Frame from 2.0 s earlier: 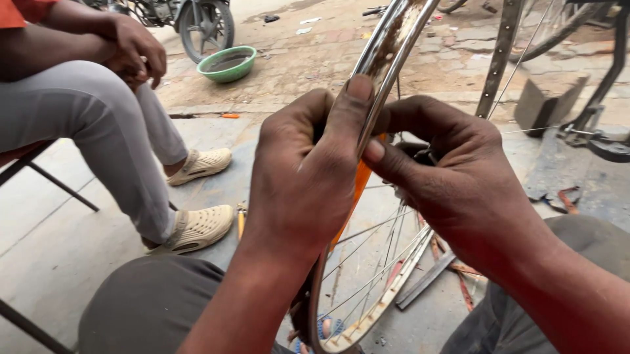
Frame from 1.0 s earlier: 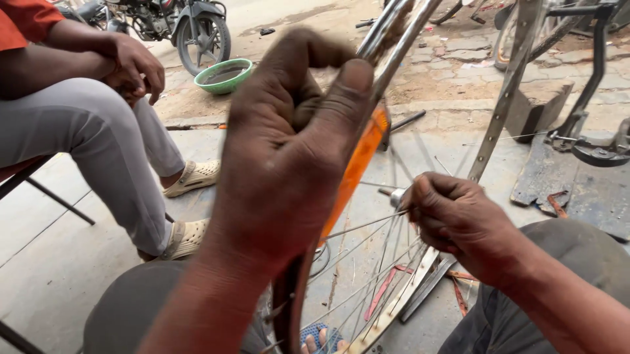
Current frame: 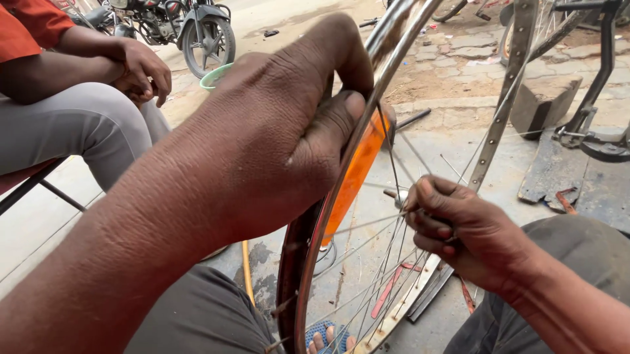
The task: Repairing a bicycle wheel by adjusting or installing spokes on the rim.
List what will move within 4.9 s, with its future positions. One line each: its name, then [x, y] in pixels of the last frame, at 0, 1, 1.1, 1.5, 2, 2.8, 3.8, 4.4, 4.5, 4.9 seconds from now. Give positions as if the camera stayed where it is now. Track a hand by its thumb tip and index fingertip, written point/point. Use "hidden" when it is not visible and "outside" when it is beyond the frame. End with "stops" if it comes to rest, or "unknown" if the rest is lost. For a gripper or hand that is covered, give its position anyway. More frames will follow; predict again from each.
left hand: [351, 95]/[352, 82] [352, 96]/[334, 91] [343, 101]/[334, 86] [343, 86]/[316, 81] [338, 87]/[297, 109] [332, 114]/[330, 99] [325, 112]/[330, 98] [334, 110]/[329, 103] [334, 112]/[332, 102] [332, 117]/[334, 101]
right hand: [424, 184]/[413, 211] [423, 190]/[410, 216] [423, 190]/[410, 216] [422, 190]/[409, 216] [422, 190]/[410, 217] [424, 191]/[411, 218] [410, 156]/[378, 167] [409, 150]/[378, 157] [411, 149]/[381, 158] [409, 157]/[382, 160]

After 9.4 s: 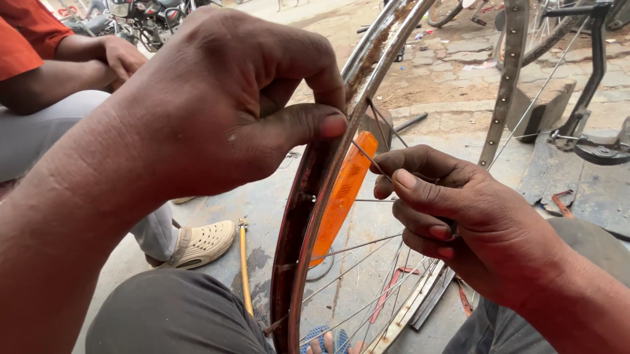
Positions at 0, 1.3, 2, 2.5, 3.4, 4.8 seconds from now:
rusty spoked bicycle wheel with orange reflector: [391, 197] [388, 197] [387, 180] [388, 184] [404, 192] [381, 200]
left hand: [330, 127]/[322, 115] [328, 125]/[324, 115] [281, 129]/[279, 161] [295, 204]/[296, 187] [323, 221]/[317, 215] [281, 243]/[279, 224]
right hand: [408, 173]/[379, 167] [408, 172]/[379, 166] [399, 198]/[380, 204] [397, 204]/[382, 212] [390, 229]/[389, 237] [343, 216]/[355, 228]

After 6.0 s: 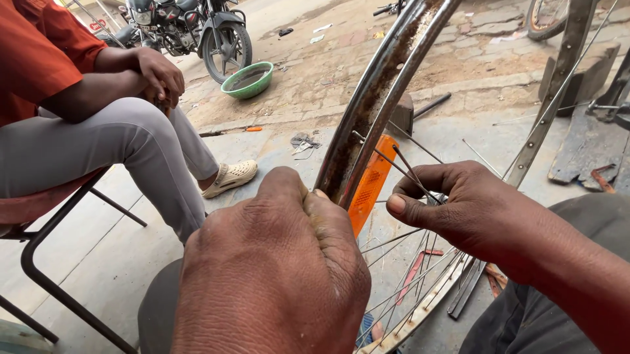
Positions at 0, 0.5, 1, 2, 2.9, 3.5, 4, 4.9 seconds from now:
rusty spoked bicycle wheel with orange reflector: [428, 182] [427, 178] [432, 167] [426, 180] [407, 140] [437, 158] [454, 134] [444, 138]
left hand: [320, 193]/[300, 218] [311, 194]/[295, 222] [321, 205]/[331, 226] [339, 109]/[348, 132] [320, 87]/[331, 138] [400, 185]/[411, 181] [438, 150]/[436, 133] [407, 206]/[433, 216]
right hand: [388, 204]/[397, 211] [385, 202]/[398, 214] [394, 171]/[402, 192] [373, 103]/[387, 61] [366, 127]/[381, 103] [419, 105]/[410, 131] [446, 83]/[449, 115] [459, 98]/[439, 144]

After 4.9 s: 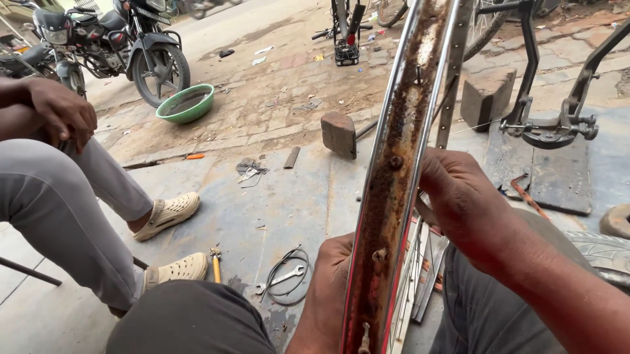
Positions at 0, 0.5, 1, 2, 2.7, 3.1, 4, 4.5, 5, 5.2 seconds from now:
rusty spoked bicycle wheel with orange reflector: [399, 187] [406, 194] [411, 221] [369, 205] [366, 216] [360, 215] [372, 214] [368, 205] stops
round metal spoke key: hidden hidden [449, 263] [315, 144] [311, 156] [307, 149] [310, 161] stops
left hand: [368, 263]/[396, 265] [355, 182]/[369, 215] [354, 110]/[362, 178] [278, 129]/[313, 176] [265, 134]/[281, 165] [269, 143]/[299, 166] [289, 141]/[309, 151] [274, 144]/[300, 186] [264, 149]/[291, 177] [264, 148]/[290, 188]
right hand: [410, 150]/[394, 191] [431, 137]/[408, 161] [443, 280]/[437, 248] [305, 176]/[312, 127] [331, 160]/[308, 149] [326, 149]/[308, 149] [337, 155]/[329, 153] [315, 188]/[312, 175] [323, 181]/[314, 164] [322, 176]/[310, 163]

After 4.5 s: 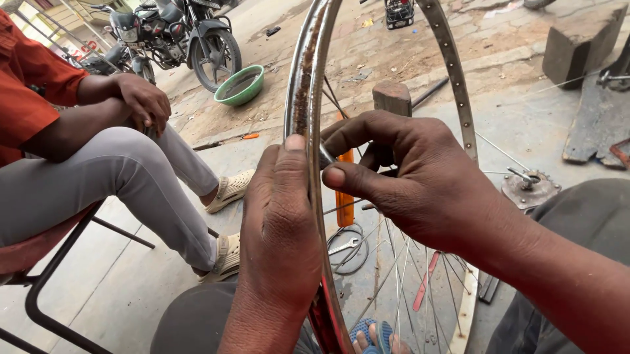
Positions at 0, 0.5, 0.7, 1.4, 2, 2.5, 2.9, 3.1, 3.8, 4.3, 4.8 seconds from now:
rusty spoked bicycle wheel with orange reflector: [382, 192] [383, 191] [385, 192] [391, 197] [380, 196] [405, 190] [407, 186] [393, 188] [391, 199] [381, 224] [407, 212]
round metal spoke key: [327, 156] [325, 154] [325, 155] [359, 176] [355, 154] [367, 153] [376, 152] [382, 151] [395, 170] hidden hidden
left hand: [286, 140]/[317, 176] [279, 145]/[308, 167] [279, 144]/[308, 178] [323, 158]/[362, 182] [323, 143]/[356, 164] [359, 133]/[369, 149] [365, 128]/[385, 149] [348, 125]/[398, 160] [352, 140]/[374, 146] [322, 175]/[359, 154] [351, 203]/[375, 171]
right hand: [330, 177]/[330, 164] [332, 172]/[327, 155] [334, 166]/[327, 153] [354, 140]/[349, 143] [351, 172]/[338, 134] [398, 117]/[399, 116] [412, 114]/[402, 132] [387, 172]/[380, 146] [418, 168]/[397, 184] [445, 137]/[445, 173] [399, 189]/[390, 186]

